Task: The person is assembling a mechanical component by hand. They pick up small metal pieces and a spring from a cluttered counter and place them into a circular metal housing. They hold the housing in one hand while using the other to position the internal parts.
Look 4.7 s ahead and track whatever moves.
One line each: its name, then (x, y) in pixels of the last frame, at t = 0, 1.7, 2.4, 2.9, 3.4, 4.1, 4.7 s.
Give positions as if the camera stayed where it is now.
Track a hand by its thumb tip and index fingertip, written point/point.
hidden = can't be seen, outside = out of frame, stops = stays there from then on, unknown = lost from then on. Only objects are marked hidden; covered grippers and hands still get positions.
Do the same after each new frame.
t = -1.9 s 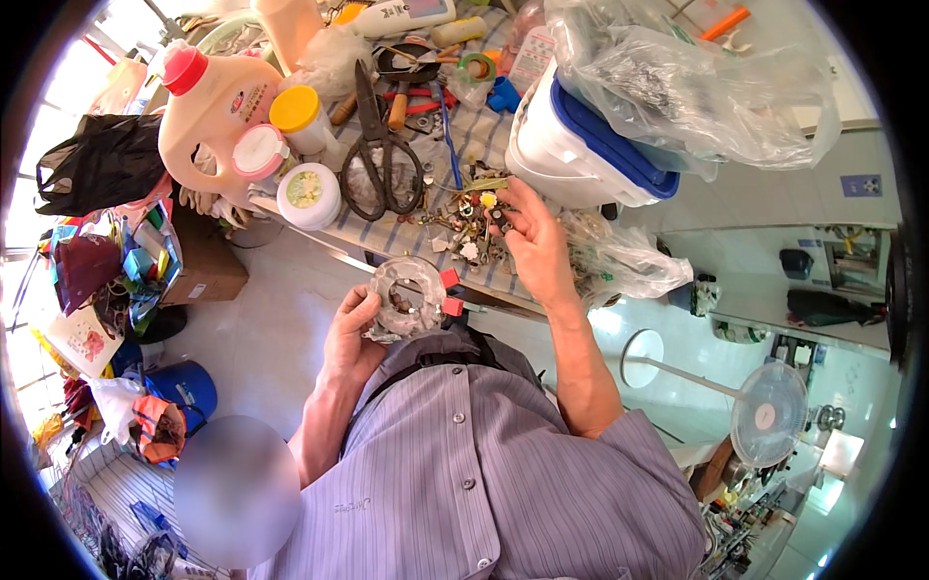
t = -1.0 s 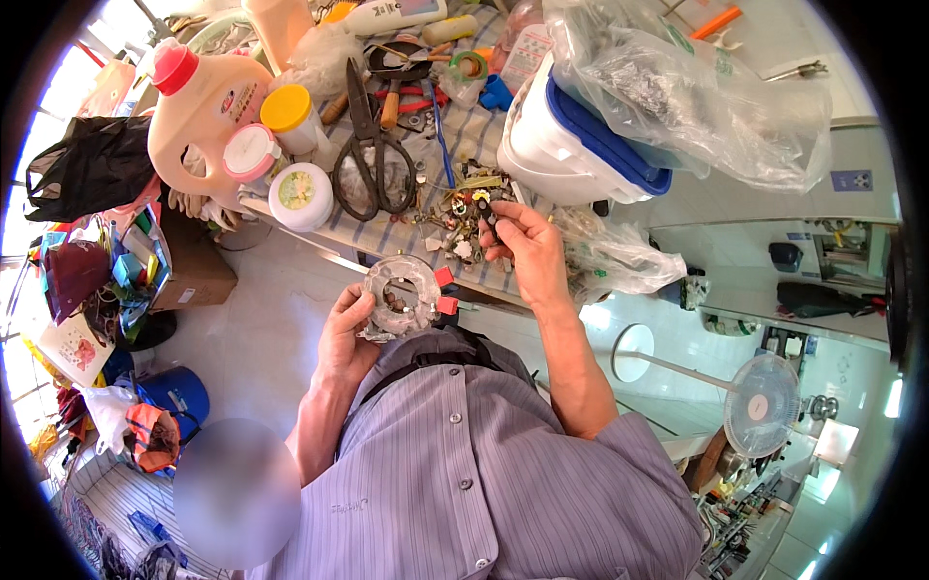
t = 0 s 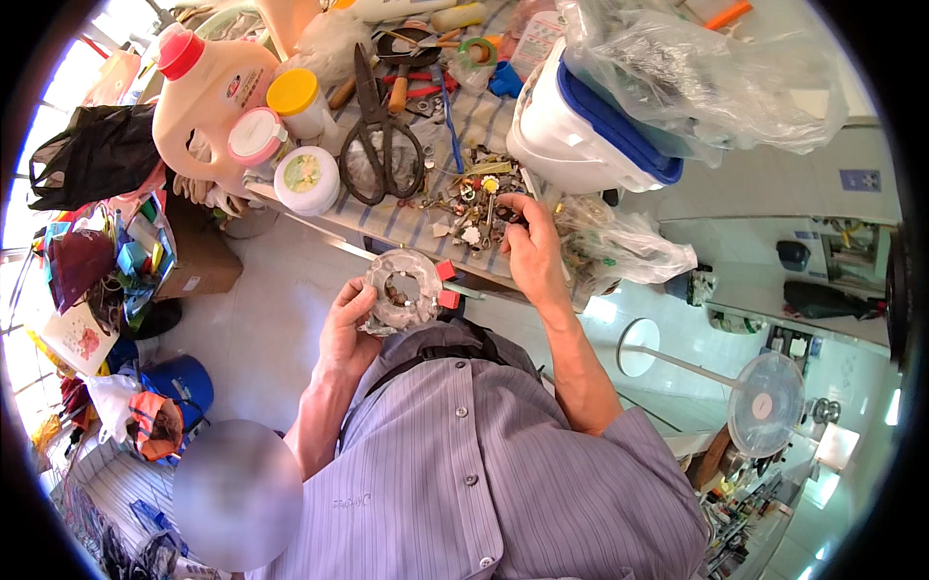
circular metal housing with red tabs: (402, 289) (409, 281) (506, 288) (501, 290) (488, 280) (344, 293) (368, 298)
small black rectangular piece: (507, 215) (548, 187) (529, 208) (594, 209) (654, 221) (464, 112) (464, 112)
left hand: (371, 285)/(376, 279) (373, 275)/(380, 266) (489, 265)/(498, 213) (487, 261)/(493, 250) (471, 259)/(478, 218) (305, 285)/(326, 243) (336, 289)/(352, 259)
right hand: (512, 224)/(507, 199) (544, 184)/(531, 183) (516, 212)/(507, 222) (595, 196)/(573, 197) (652, 204)/(629, 204) (481, 109)/(479, 108) (498, 239)/(492, 227)

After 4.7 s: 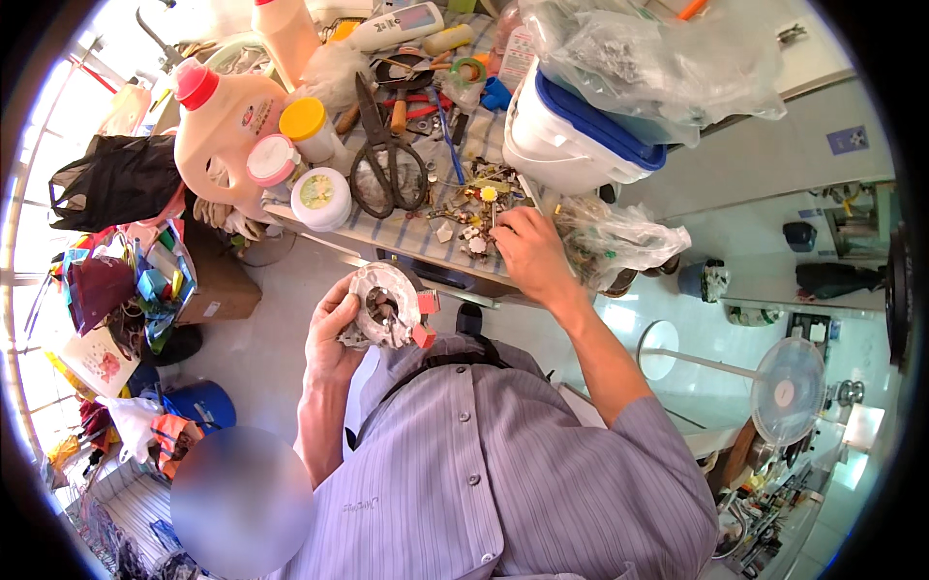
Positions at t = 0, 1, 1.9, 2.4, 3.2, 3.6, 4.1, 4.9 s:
circular metal housing with red tabs: (383, 304) (403, 295) (410, 291) (418, 289) (423, 278) (454, 248) (491, 227) (504, 222)
left hand: (352, 297)/(366, 270) (371, 285)/(384, 265) (377, 278)/(389, 261) (386, 276)/(399, 258) (390, 266)/(402, 249) (424, 234)/(430, 222) (466, 213)/(466, 201) (458, 214)/(456, 203)
right hand: (502, 244)/(497, 233) (552, 214)/(544, 211) (526, 217)/(515, 218) (537, 226)/(529, 221) (512, 254)/(512, 241) (532, 255)/(530, 249) (533, 277)/(530, 274) (517, 235)/(516, 247)

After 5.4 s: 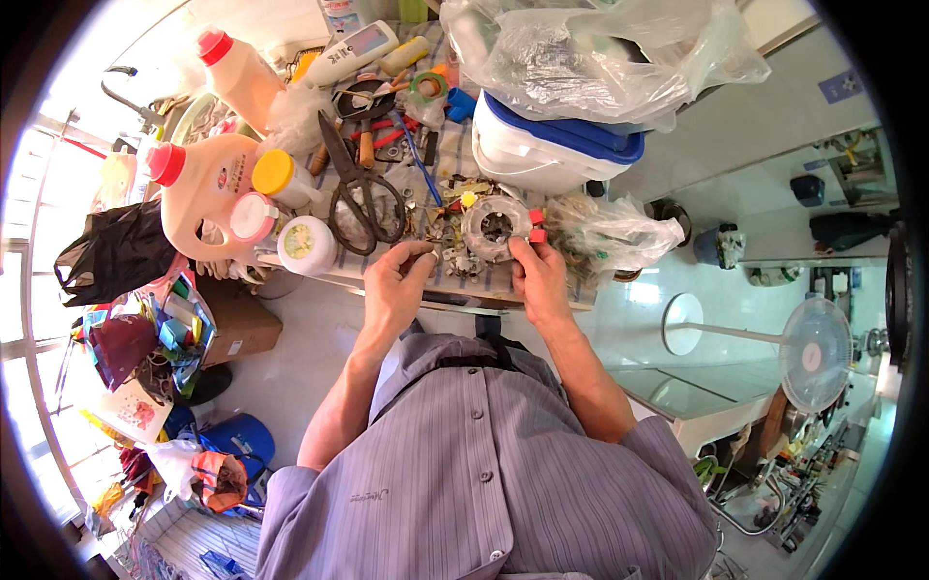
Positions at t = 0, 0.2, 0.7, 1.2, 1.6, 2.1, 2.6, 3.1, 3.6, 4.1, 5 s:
circular metal housing with red tabs: (496, 226) (481, 219) (482, 215) (497, 234) (505, 215) (480, 222) (499, 241) (496, 225) (508, 232) (496, 225) (474, 238)
long white strip: (540, 215) (540, 215) (540, 215) (540, 215) (540, 215) (540, 215) (540, 215) (540, 215) (540, 215) (548, 209) (466, 284)
left hand: (428, 257)/(429, 249) (427, 255)/(428, 247) (423, 252)/(426, 244) (430, 257)/(430, 245) (434, 262)/(434, 250) (435, 276)/(435, 263) (429, 276)/(425, 258) (440, 268)/(439, 250) (459, 203)/(482, 178) (456, 214)/(459, 220) (435, 209)/(462, 213)
right hand: (513, 238)/(515, 253) (500, 232)/(503, 248) (504, 227)/(506, 246) (512, 248)/(517, 264) (517, 230)/(518, 245) (501, 239)/(503, 256) (520, 258)/(521, 266) (515, 239)/(517, 252) (527, 248)/(527, 258) (510, 246)/(520, 250) (519, 240)/(519, 240)

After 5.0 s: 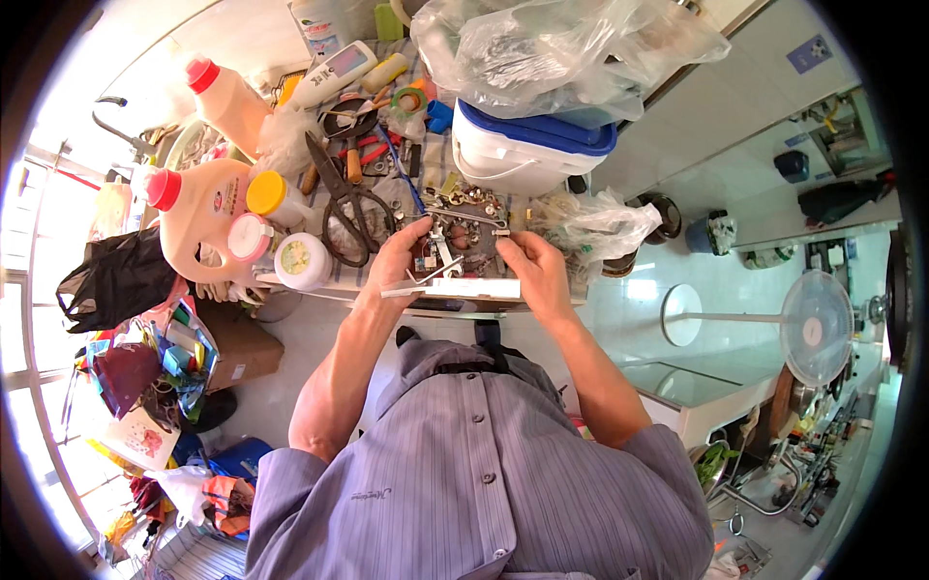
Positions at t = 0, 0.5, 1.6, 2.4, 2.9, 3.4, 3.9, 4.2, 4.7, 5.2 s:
circular metal housing with red tabs: (462, 244) (464, 238) (479, 240) (451, 231) (453, 237) (457, 238) (460, 241) (460, 253) (445, 248) (377, 235)
long white strip: (457, 289) (422, 340) hidden hidden hidden hidden hidden hidden hidden hidden
slim metal wrench: (466, 217) (470, 203) (494, 217) (463, 198) (467, 209) (471, 209) (473, 211) (466, 221) (436, 221) (370, 217)
flat shiny open-end wrench: (443, 252) (455, 235) (469, 243) (439, 223) (443, 231) (448, 239) (453, 248) (444, 261) (431, 275) (370, 271)
thin metal rod: (440, 270) (451, 250) (468, 257) (434, 237) (438, 247) (442, 257) (446, 268) (442, 280) (428, 283) (374, 284)
left hand: (423, 220)/(448, 221) (431, 208)/(450, 217) (436, 212)/(456, 199) (398, 222)/(410, 207) (401, 219)/(408, 206) (400, 245)/(402, 233) (403, 247)/(413, 236) (408, 236)/(438, 233) (395, 239)/(428, 230) (338, 245)/(364, 223)
right hand: (505, 242)/(506, 242) (498, 224)/(495, 236) (515, 234)/(522, 248) (479, 215)/(486, 231) (487, 227)/(493, 242) (491, 227)/(497, 240) (500, 230)/(499, 237) (494, 238)/(493, 247) (513, 230)/(503, 238) (516, 282)/(501, 273)

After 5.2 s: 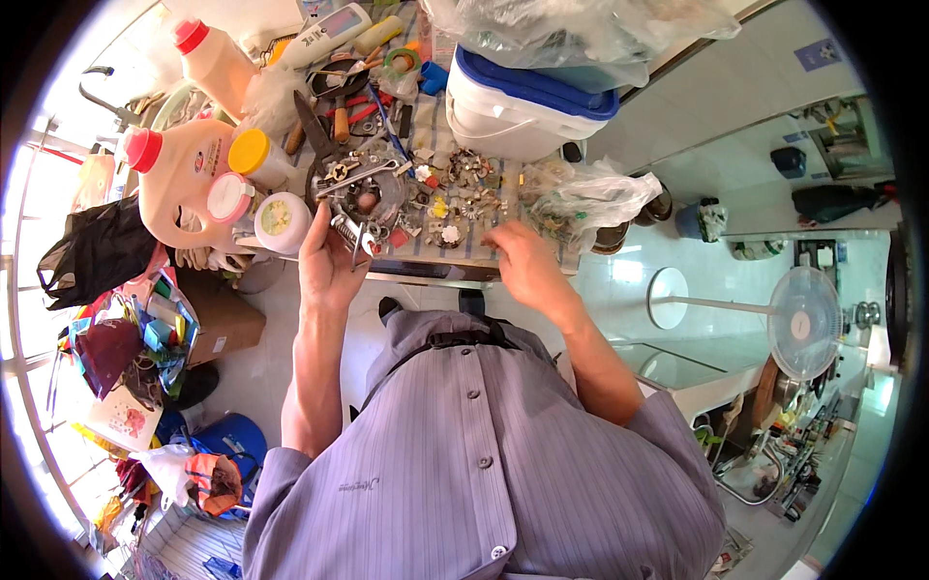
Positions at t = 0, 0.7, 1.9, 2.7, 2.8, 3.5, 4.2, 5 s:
circular metal housing with red tabs: (363, 196) (413, 220) (459, 214) (451, 204) (451, 204) (439, 207) (446, 193) (441, 188)
slim metal wrench: (356, 177) (405, 191) (459, 173) (449, 166) (449, 166) (438, 166) (445, 158) (441, 151)
flat shiny open-end wrench: (354, 233) (398, 249) (451, 220) (440, 208) (439, 208) (437, 212) (445, 195) (436, 185)
thin metal rod: (357, 246) (397, 263) (448, 245) (436, 225) (433, 227) (428, 229) (441, 210) (434, 199)
metal coil spring: hidden hidden (435, 223) (425, 211) (423, 211) (421, 212) (429, 197) (420, 188)
left hand: (321, 205)/(349, 183) (354, 212)/(393, 197) (399, 196)/(444, 187) (396, 182)/(432, 179) (398, 182)/(434, 180) (398, 182)/(425, 185) (407, 172)/(431, 175) (395, 166)/(423, 164)
right hand: (506, 249)/(490, 239) (492, 191)/(480, 185) (509, 197)/(488, 197) (494, 188)/(476, 196) (493, 189)/(476, 198) (450, 216)/(452, 202) (492, 174)/(475, 155) (482, 198)/(475, 179)

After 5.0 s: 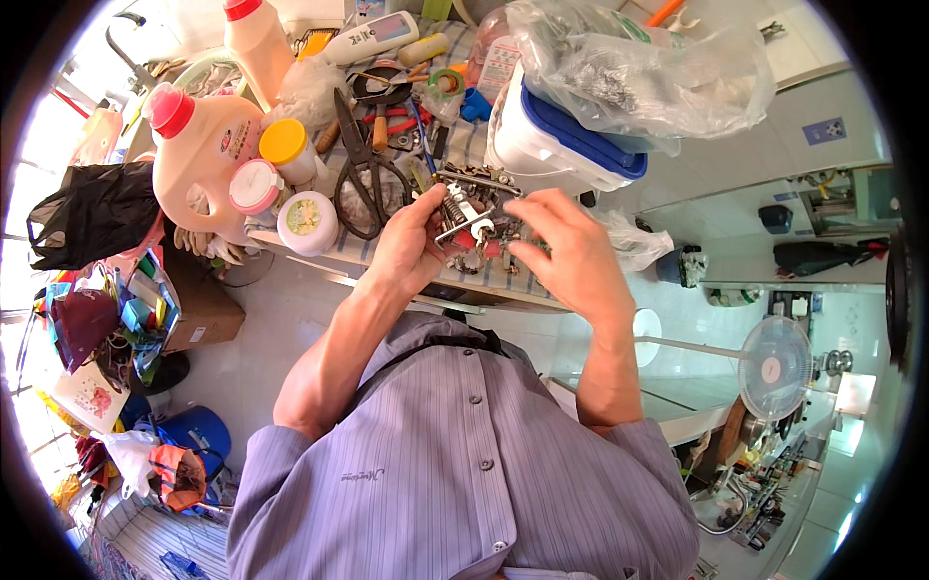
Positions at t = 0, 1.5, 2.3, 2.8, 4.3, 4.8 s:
circular metal housing with red tabs: (473, 215) (470, 221) (465, 219) (469, 233) (438, 230) (414, 249)
slim metal wrench: (479, 180) (476, 183) (474, 194) (474, 208) (442, 203) (414, 226)
flat shiny open-end wrench: (469, 212) (470, 224) hidden hidden (451, 253) (421, 282)
thin metal rod: (464, 225) (465, 247) hidden hidden (613, 286) (626, 234)
left hand: (432, 186)/(459, 189) (431, 195)/(463, 199) (428, 203)/(454, 210) (430, 217)/(452, 227) (390, 220)/(421, 211) (368, 243)/(395, 232)
right hand: (522, 234)/(519, 215) (496, 252)/(498, 232) (442, 291)/(440, 273) (464, 271)/(475, 254) (606, 289)/(600, 285) (636, 210)/(627, 210)

